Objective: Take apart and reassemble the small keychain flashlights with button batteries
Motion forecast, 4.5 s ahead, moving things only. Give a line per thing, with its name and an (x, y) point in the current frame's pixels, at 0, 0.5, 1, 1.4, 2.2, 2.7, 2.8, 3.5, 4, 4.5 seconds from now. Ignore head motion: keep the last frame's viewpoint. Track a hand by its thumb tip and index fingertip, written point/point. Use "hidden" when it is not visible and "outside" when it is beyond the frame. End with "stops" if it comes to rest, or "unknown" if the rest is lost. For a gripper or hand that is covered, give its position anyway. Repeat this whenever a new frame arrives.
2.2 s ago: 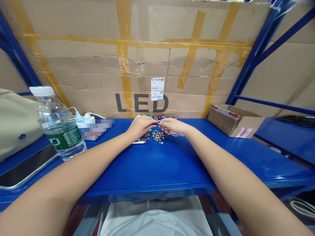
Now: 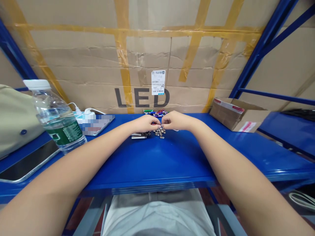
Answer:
red mini flashlight body: (155, 124) (149, 128) (153, 130) (153, 129) hidden hidden hidden hidden hidden hidden
blue mini flashlight body: hidden hidden hidden hidden hidden hidden hidden (155, 114) (160, 106) (155, 115)
blue carabiner clip: hidden hidden hidden hidden hidden hidden hidden (165, 115) (167, 106) hidden
left hand: (159, 127)/(159, 129) (150, 132)/(151, 135) (155, 134)/(156, 133) (152, 133)/(157, 133) (139, 118)/(142, 119) (138, 120)/(142, 120) (138, 121)/(142, 121) (153, 114)/(152, 113) (158, 107)/(160, 106) (156, 115)/(157, 114)
right hand: (165, 126)/(168, 128) (172, 127)/(173, 129) (172, 129)/(172, 130) (171, 130)/(171, 131) (160, 125)/(160, 127) (155, 130)/(154, 131) (154, 129)/(153, 131) (163, 116)/(160, 116) (164, 111)/(163, 107) (158, 117)/(156, 119)

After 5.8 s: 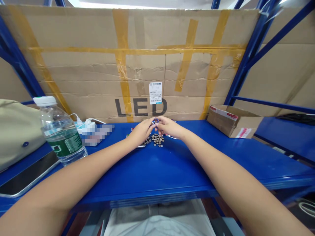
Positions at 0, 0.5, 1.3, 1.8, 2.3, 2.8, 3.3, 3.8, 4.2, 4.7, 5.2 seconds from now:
blue mini flashlight body: (154, 123) (153, 123) (153, 125) (151, 123) (149, 124) (147, 127) (152, 129) (152, 128) stops
blue carabiner clip: hidden hidden hidden (158, 122) (160, 126) (170, 129) hidden hidden hidden hidden hidden
left hand: (154, 125)/(157, 119) (154, 125)/(156, 119) (154, 127)/(156, 123) (154, 124)/(155, 118) (153, 127)/(154, 121) (151, 129)/(151, 126) (154, 131)/(155, 128) (150, 128)/(153, 127) (151, 127)/(152, 125) (155, 128)/(149, 129) (155, 127)/(155, 126)
right hand: (155, 125)/(153, 123) (156, 127)/(153, 126) (157, 126)/(158, 126) (158, 125)/(162, 127) (160, 128)/(164, 130) (172, 133)/(172, 131) (154, 128)/(159, 133) (154, 127)/(160, 132) (154, 128)/(161, 130) (155, 124)/(157, 128) (156, 124)/(158, 128)

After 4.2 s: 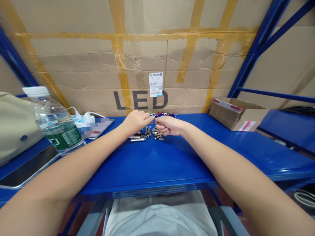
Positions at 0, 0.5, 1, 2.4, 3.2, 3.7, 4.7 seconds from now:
blue mini flashlight body: (152, 120) (152, 118) (152, 118) hidden (148, 126) (139, 121) hidden
left hand: (151, 120)/(152, 118) (155, 121)/(149, 122) (156, 120)/(155, 120) (157, 134)/(154, 134) (152, 130)/(153, 130) (138, 121)/(141, 120) (151, 117)/(151, 114)
right hand: (154, 121)/(161, 123) (155, 117)/(157, 121) (156, 117)/(159, 121) (166, 108)/(167, 111) (164, 111)/(165, 114) (151, 132)/(150, 133) (165, 114)/(165, 116)

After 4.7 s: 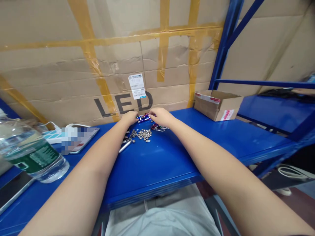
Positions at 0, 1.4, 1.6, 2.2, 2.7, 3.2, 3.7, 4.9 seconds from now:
left hand: (139, 119)/(139, 116) (139, 122)/(139, 115) (136, 120)/(139, 117) (133, 118)/(136, 123) (134, 118)/(137, 124) (137, 120)/(139, 122) (139, 123)/(142, 120) (136, 120)/(140, 118)
right hand: (150, 115)/(150, 117) (138, 117)/(137, 112) (140, 116)/(139, 118) (139, 123)/(148, 127) (139, 120)/(136, 120) (139, 120)/(140, 118) (141, 123)/(140, 117) (143, 120)/(140, 116)

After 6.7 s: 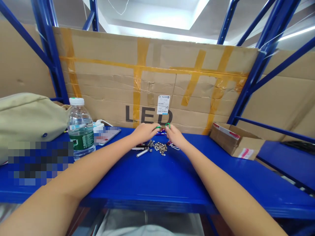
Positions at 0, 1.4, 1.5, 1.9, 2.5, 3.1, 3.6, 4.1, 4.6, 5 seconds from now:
green mini flashlight body: (158, 127) hidden hidden hidden hidden hidden (154, 129) (160, 133) stops
left hand: (158, 131)/(159, 129) (149, 131)/(149, 130) (145, 132)/(145, 131) (143, 132)/(144, 131) (145, 133)/(144, 134) (144, 137)/(144, 137) (155, 133)/(156, 131) (161, 135)/(164, 133) (160, 137)/(163, 134) (161, 134)/(163, 136)

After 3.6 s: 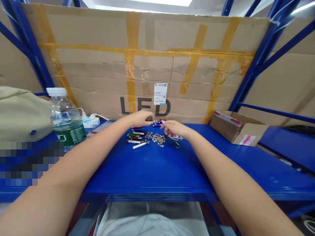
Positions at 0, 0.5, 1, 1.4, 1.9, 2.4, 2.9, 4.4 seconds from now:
green mini flashlight body: (150, 120) (157, 124) (157, 126) (157, 124) (154, 124) (153, 124) (152, 129) (153, 124)
left hand: (151, 123)/(153, 122) (158, 126)/(161, 123) (157, 127)/(160, 125) (158, 125)/(160, 126) (158, 126)/(159, 125) (158, 125)/(158, 124) (158, 132)/(158, 133) (157, 125)/(158, 124)
right hand: (162, 122)/(162, 129) (160, 123)/(163, 127) (159, 126)/(164, 128) (160, 125)/(163, 127) (160, 124)/(162, 126) (160, 123)/(162, 127) (162, 128)/(164, 132) (159, 123)/(160, 125)

